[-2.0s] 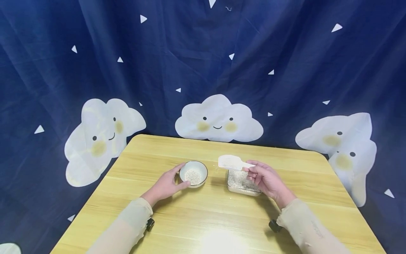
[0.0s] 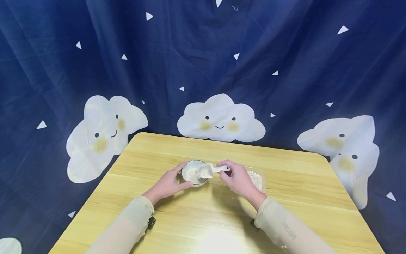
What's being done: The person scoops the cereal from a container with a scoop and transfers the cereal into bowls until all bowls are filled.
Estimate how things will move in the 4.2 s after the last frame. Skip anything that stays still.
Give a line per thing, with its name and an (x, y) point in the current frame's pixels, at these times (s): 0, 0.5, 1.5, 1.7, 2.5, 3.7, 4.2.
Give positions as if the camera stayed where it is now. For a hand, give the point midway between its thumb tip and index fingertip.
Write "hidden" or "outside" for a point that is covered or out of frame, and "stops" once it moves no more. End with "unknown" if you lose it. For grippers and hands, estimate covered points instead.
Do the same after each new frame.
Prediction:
white plastic scoop: (209, 170) (206, 167) (236, 166) (259, 166) (266, 170) (266, 174) (266, 175)
left hand: (189, 173) (189, 173) (189, 173) (187, 171) (219, 173) (233, 177) (233, 179)
right hand: (217, 171) (215, 176) (248, 171) (271, 172) (280, 175) stops

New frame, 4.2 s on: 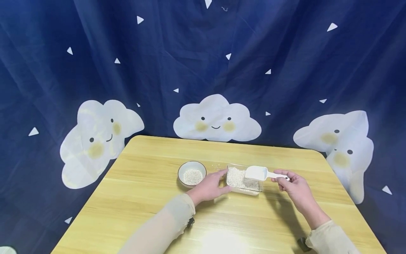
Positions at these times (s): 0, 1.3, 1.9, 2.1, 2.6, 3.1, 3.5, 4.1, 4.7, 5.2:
white plastic scoop: (261, 174) (263, 174) (258, 176) (257, 178) (255, 179) (252, 180) (249, 180) (250, 179) (262, 167) (257, 169)
right hand: (275, 176) (273, 175) (267, 177) (266, 178) (265, 180) (262, 182) (258, 181) (261, 181) (275, 175) (272, 176)

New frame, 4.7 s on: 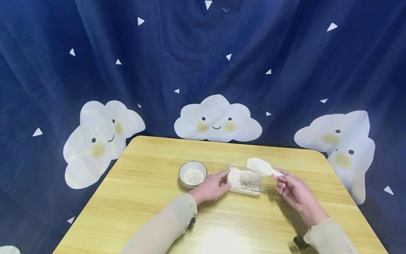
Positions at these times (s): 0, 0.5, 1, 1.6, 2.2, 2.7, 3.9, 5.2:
white plastic scoop: (263, 167) (258, 169) (255, 168) (232, 166) (215, 166) (207, 167) (196, 170) (260, 170)
left hand: (230, 177) (230, 177) (211, 169) (185, 173) stops
right hand: (276, 175) (273, 176) (269, 174) (247, 168) (228, 168) (218, 169) (205, 179) (271, 174)

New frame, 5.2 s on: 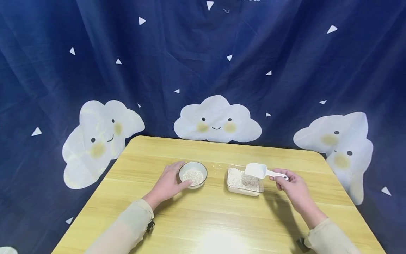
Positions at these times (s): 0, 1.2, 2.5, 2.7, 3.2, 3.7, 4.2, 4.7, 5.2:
white plastic scoop: (260, 171) (251, 171) (246, 178) (245, 178) (246, 177) (256, 172) (260, 168) (258, 168) (254, 168)
left hand: (187, 172) (230, 179) (230, 179) (230, 179) (230, 179) (229, 179) (229, 179) (221, 178) (185, 170)
right hand: (271, 175) (261, 172) (257, 180) (256, 181) (259, 180) (270, 178) (274, 176) (273, 175) (269, 173)

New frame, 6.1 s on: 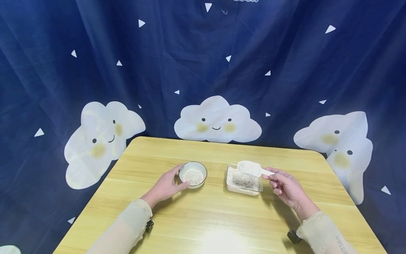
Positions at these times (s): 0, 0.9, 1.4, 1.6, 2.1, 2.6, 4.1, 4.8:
white plastic scoop: (252, 169) (246, 169) (224, 167) (214, 167) (201, 173) (202, 167) (261, 171) (262, 172)
left hand: (185, 174) (185, 175) (185, 175) (185, 175) (185, 175) (185, 175) (229, 178) (230, 176)
right hand: (268, 174) (260, 173) (237, 169) (227, 169) (209, 174) (210, 176) (273, 172) (266, 171)

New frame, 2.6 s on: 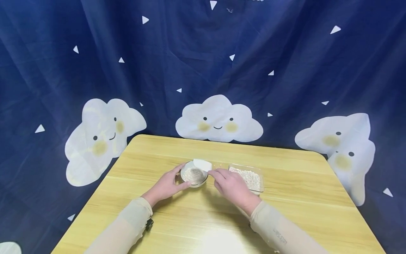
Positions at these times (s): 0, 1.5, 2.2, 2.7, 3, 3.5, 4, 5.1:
white plastic scoop: (204, 167) (263, 171) (264, 173) (257, 174) (258, 175) (259, 174) (258, 176) (253, 177)
left hand: (187, 174) (231, 178) stops
right hand: (212, 176) (275, 172) (269, 172) (260, 177) (263, 175) (268, 174) (266, 176) (264, 179)

